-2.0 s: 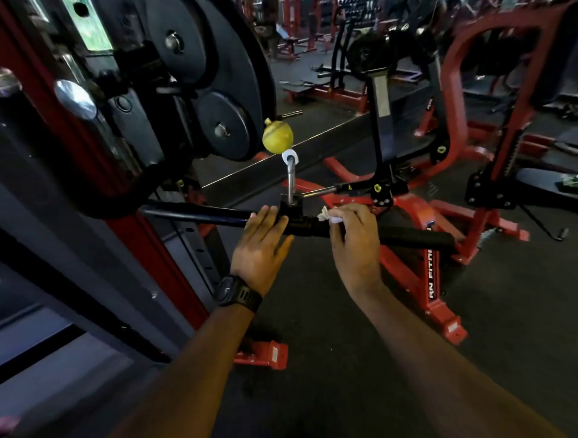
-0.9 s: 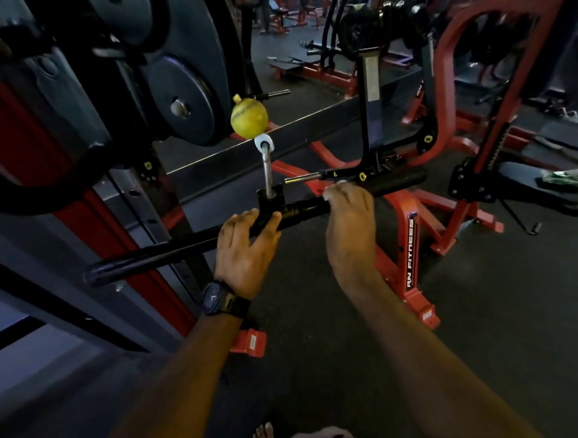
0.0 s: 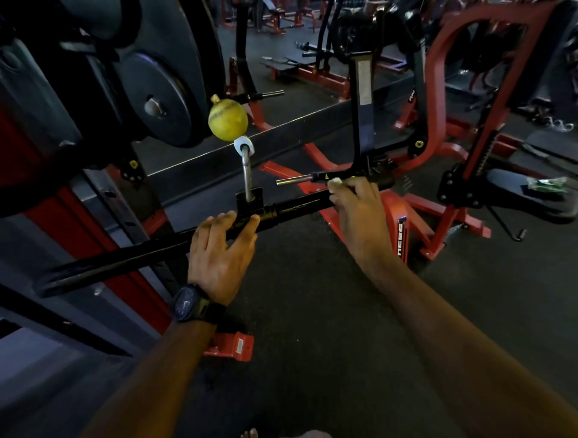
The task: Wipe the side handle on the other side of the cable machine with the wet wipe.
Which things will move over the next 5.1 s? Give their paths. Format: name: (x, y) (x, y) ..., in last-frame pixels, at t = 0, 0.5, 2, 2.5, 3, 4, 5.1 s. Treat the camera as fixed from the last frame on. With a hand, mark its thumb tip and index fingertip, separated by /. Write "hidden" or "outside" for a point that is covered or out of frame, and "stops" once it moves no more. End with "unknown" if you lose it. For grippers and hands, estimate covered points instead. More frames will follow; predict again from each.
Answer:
white wet wipe: (335, 182) (367, 171) (285, 200) (296, 186) hidden hidden (404, 200)
left hand: (250, 236)/(249, 215) (250, 234)/(249, 214) (243, 238)/(244, 218) (244, 238)/(244, 219) (251, 240)/(250, 219) (262, 237)/(253, 216) (259, 239)/(251, 217)
right hand: (336, 198)/(327, 193) (373, 178)/(371, 172) (300, 213)/(288, 200) (280, 198)/(275, 201) (309, 185)/(305, 195) (342, 180)/(337, 188) (397, 206)/(400, 195)

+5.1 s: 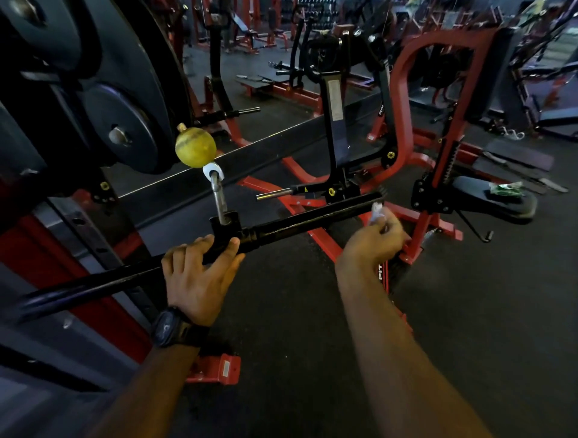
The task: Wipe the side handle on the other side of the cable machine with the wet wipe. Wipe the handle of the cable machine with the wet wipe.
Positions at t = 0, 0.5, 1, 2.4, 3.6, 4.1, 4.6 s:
white wet wipe: (377, 212) (327, 220) (297, 233) (276, 213) (306, 216) (112, 281) outside
black straight cable bar: (229, 242) (221, 247) (223, 249) (228, 243) (243, 226) (201, 247) (201, 247)
left hand: (237, 259)/(228, 237) (229, 260)/(219, 242) (232, 262)/(223, 244) (237, 257)/(228, 237) (240, 241)/(238, 225) (67, 319)/(66, 300) outside
right hand: (370, 218)/(372, 208) (323, 215)/(327, 203) (290, 229)/(293, 218) (289, 216)/(282, 210) (303, 220)/(304, 206) (104, 288)/(114, 262) outside

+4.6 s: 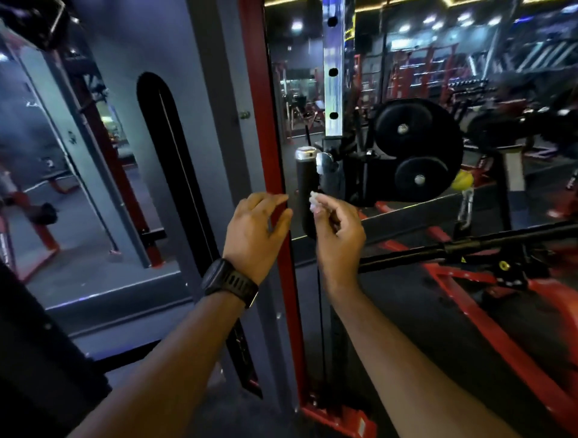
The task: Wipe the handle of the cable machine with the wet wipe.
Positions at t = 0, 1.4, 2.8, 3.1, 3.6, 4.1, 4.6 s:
white wet wipe: (315, 202) (319, 193) (312, 144) (308, 161) (303, 187) (301, 190) (300, 193)
left hand: (285, 206)/(284, 191) (302, 153)/(306, 142) (299, 155)/(303, 142) stops
right hand: (319, 203)/(319, 192) (324, 184)/(318, 180) (314, 157)/(307, 153) (317, 176)/(310, 171) (306, 198)/(307, 186) (292, 186)/(289, 182) (298, 215)/(297, 206)

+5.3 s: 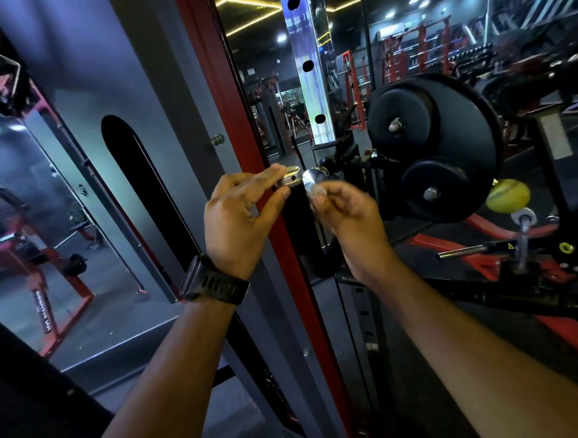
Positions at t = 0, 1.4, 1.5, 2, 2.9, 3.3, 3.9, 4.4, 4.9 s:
white wet wipe: (315, 191) (318, 259) (320, 246) (317, 262) (331, 248) (333, 237) (330, 242) (327, 248) (332, 243)
left hand: (283, 187)/(276, 163) (282, 191)/(273, 164) (283, 193)/(275, 165) (284, 195)/(274, 164) stops
right hand: (316, 204)/(310, 200) (310, 268)/(303, 263) (304, 271)/(299, 259) (322, 269)/(315, 265) (347, 247)/(331, 244) (339, 236)/(326, 234) (318, 232)/(310, 235) (324, 254)/(317, 254) (346, 239)/(333, 234)

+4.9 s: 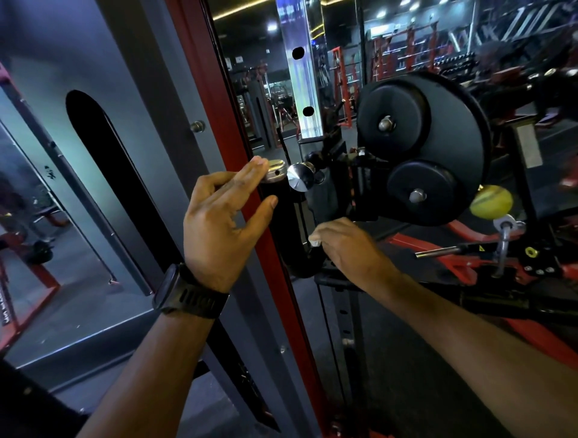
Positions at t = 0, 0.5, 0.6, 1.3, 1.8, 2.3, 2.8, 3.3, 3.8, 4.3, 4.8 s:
white wet wipe: (314, 241) (331, 240) (331, 239) (303, 280) (293, 269) (283, 262) (310, 277) (328, 264) (327, 262) (327, 261) (302, 215)
right hand: (329, 238)/(316, 233) (334, 242)/(329, 234) (332, 246)/(331, 240) (310, 280)/(314, 272) (288, 274)/(291, 262) (280, 267)/(281, 255) (316, 274)/(317, 266) (325, 260)/(324, 255) (330, 244)/(328, 242) (317, 256)/(316, 250) (306, 213)/(302, 210)

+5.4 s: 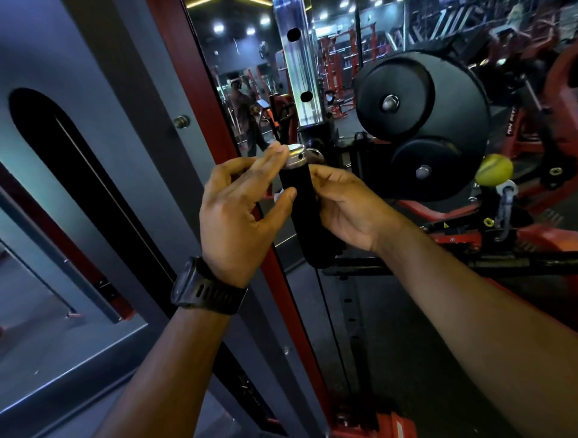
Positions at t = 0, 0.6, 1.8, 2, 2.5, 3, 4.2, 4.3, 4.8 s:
left hand: (288, 188)/(277, 146) (288, 189)/(277, 146) (287, 188)/(276, 147) (288, 189)/(277, 149) (288, 190)/(277, 148) (290, 190)/(278, 148) (290, 190)/(279, 147) (289, 190)/(279, 148) (271, 181)/(276, 146)
right hand: (303, 181)/(282, 180) (311, 202)/(292, 207) (327, 234)/(331, 244) (323, 238)/(323, 243) (326, 254)/(323, 247) (324, 251)/(323, 244) (298, 240)/(300, 226) (298, 233)/(299, 219) (290, 197)/(287, 189)

